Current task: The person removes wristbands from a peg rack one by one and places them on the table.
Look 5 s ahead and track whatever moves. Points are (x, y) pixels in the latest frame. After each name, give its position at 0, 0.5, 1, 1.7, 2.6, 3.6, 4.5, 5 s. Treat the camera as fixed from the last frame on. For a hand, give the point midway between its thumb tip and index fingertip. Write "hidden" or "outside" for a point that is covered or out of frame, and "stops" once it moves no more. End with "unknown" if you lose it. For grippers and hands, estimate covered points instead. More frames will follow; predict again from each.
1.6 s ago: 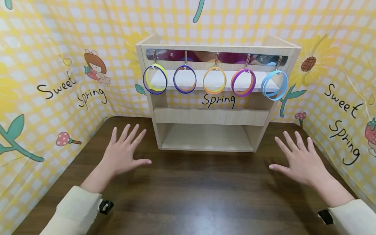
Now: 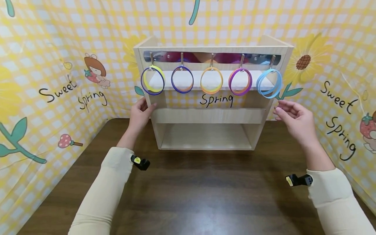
light blue wristband: (270, 84) (270, 84) (269, 84) (271, 82) (251, 98) (196, 148) (176, 159) (170, 163)
right hand: (269, 106) (269, 97) (267, 95) (270, 90) (254, 103) (199, 147) (178, 157) (173, 160)

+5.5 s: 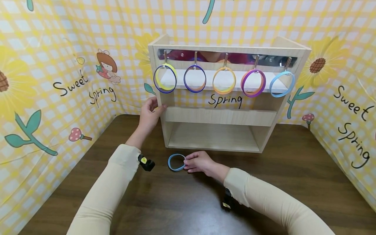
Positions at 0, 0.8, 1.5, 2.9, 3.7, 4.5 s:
right hand: (178, 160) (178, 160) (179, 159) (232, 123) (272, 100) (278, 91)

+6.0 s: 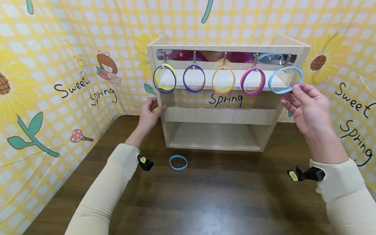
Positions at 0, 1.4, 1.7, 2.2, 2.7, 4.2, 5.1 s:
light blue wristband: (286, 80) (215, 141) (210, 146) (204, 154) (200, 157) (198, 160) (198, 160)
right hand: (285, 86) (218, 139) (213, 145) (206, 152) (201, 155) (198, 157) (201, 154)

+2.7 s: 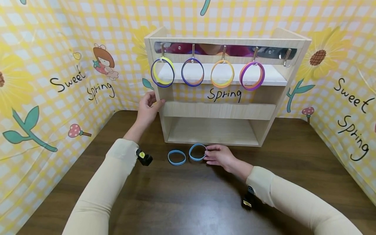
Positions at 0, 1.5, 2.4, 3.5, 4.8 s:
right hand: (200, 150) (196, 152) (199, 150) (231, 110) (249, 85)

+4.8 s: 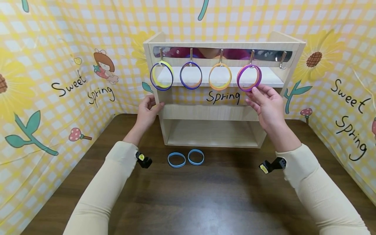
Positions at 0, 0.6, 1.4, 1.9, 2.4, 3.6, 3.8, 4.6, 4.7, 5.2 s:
purple wristband: (249, 78) (251, 78) (252, 74) (242, 87) (229, 111) (221, 149) (220, 151) (216, 156) stops
right hand: (246, 87) (248, 86) (251, 80) (243, 91) (232, 112) (222, 147) (222, 150) (218, 154) stops

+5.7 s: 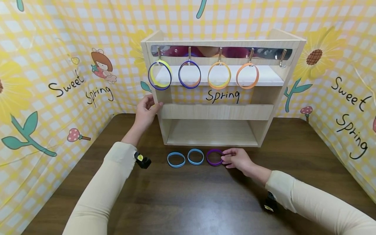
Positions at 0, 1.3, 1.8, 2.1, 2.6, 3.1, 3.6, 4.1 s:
right hand: (215, 155) (220, 148) (227, 131) (236, 117) (245, 97) (245, 87) (245, 85) (246, 82)

